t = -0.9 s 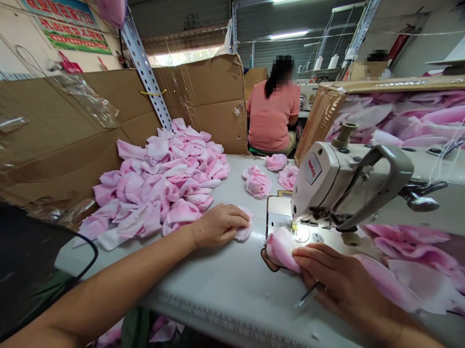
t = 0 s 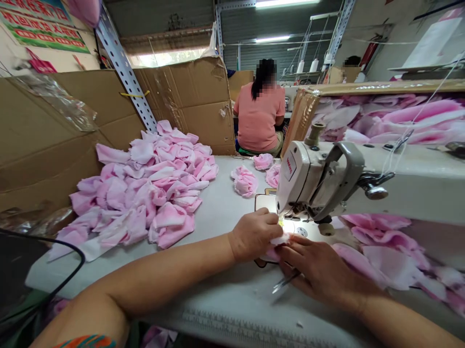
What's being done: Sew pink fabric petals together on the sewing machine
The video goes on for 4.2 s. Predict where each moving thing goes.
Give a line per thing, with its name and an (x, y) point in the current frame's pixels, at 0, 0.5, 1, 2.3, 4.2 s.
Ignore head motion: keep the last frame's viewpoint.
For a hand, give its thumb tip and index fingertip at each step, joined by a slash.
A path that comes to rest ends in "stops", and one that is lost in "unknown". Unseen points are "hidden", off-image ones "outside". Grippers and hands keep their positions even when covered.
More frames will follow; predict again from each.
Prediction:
pink fabric flower piece: (272, 253) (274, 245) stops
pink fabric petal: (279, 239) (272, 229) (273, 228) (273, 227) hidden
left hand: (285, 239)/(274, 237) (272, 242)/(273, 245) (275, 236)/(270, 240) (275, 243)/(273, 243) (275, 243)/(280, 245)
right hand: (287, 264)/(278, 263) (291, 261)/(280, 251) (292, 264)/(276, 250) (293, 263)/(281, 250) (313, 231)/(324, 243)

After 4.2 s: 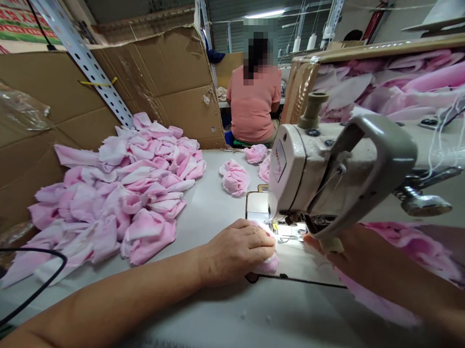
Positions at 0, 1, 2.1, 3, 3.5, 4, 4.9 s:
pink fabric flower piece: (267, 253) (266, 249) (273, 238) (269, 237) (263, 223) (260, 218) (260, 214)
left hand: (268, 256)/(274, 257) (266, 252)/(276, 256) (271, 243)/(271, 245) (269, 237)/(276, 245) (273, 238)/(275, 238) (270, 237)/(274, 243) (268, 232)/(270, 237)
right hand: (313, 237)/(326, 251) (302, 243)/(309, 247) (307, 236)/(315, 243) (302, 247)/(310, 258) (300, 242)/(306, 252) (298, 239)/(298, 246) (300, 237)/(303, 252)

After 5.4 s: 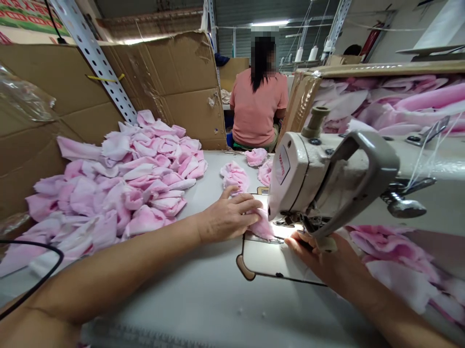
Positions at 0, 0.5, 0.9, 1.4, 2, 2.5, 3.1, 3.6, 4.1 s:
pink fabric flower piece: (260, 224) (262, 227) (265, 241) (261, 239) (264, 233) (264, 235) (265, 233) (265, 229) (266, 226)
metal tweezers: (289, 241) (291, 241) (291, 248) (285, 251) (283, 251) (280, 252) (282, 250) (281, 245) (284, 240)
left hand: (248, 221)/(254, 222) (252, 224)/(252, 230) (265, 254)/(259, 261) (254, 228)/(259, 225) (257, 230)/(261, 234) (267, 226)/(262, 228) (266, 234)/(260, 238) (263, 229)/(265, 234) (272, 233)/(273, 232)
right hand: (291, 239)/(298, 249) (295, 243)/(302, 249) (295, 248)/(297, 246) (294, 252)/(296, 258) (294, 249)/(295, 257) (292, 251)/(297, 263) (291, 248)/(298, 262) (292, 245)/(298, 258) (296, 242)/(296, 249)

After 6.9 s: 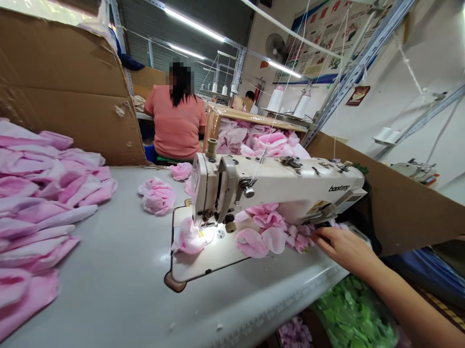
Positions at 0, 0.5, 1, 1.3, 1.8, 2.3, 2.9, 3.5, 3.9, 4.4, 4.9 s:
metal tweezers: (312, 233) (306, 232) (283, 248) (263, 262) (232, 283) (233, 290) (232, 298) (227, 299) (222, 300) stops
small pale pink petal: hidden hidden hidden (250, 264) (209, 298) (207, 291) (206, 303) (206, 300) (200, 301) (195, 299) (198, 296)

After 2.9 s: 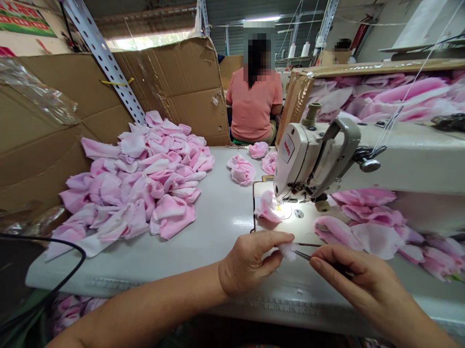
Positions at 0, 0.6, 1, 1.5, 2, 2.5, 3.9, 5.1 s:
metal tweezers: (312, 259) (307, 257) (302, 255) (300, 253) (299, 255) (293, 242) (295, 242) hidden
small pale pink petal: (287, 251) (287, 249) (282, 247) (279, 243) (281, 243) (276, 237) (280, 238) hidden
left hand: (281, 256)/(295, 241) (290, 253)/(295, 248) (285, 251)/(293, 251) (286, 245)/(282, 244) (287, 238)/(281, 244) (285, 234)/(269, 236) (286, 239)/(279, 251) (277, 213)/(277, 212)
right hand: (313, 264)/(313, 271) (319, 269)/(313, 264) (314, 266)/(309, 261) (314, 265)/(309, 258) (318, 267)/(310, 263) (302, 249)/(297, 262) (302, 259)/(293, 246) unknown

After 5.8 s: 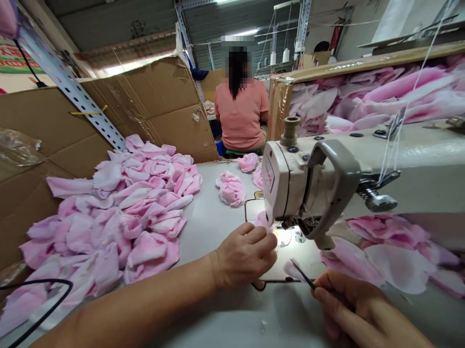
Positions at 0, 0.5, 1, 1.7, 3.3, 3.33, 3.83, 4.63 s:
metal tweezers: hidden (306, 275) (299, 272) (301, 280) hidden hidden (300, 242) (298, 245)
small pale pink petal: hidden (293, 263) (279, 242) (280, 239) (281, 239) (281, 239) hidden hidden
left hand: (272, 250)/(270, 256) (277, 247)/(269, 248) (270, 237)/(269, 246) (275, 241)/(271, 249) (275, 243)/(277, 245) (275, 242)/(275, 245) (280, 248)/(279, 240) (277, 242)/(276, 249)

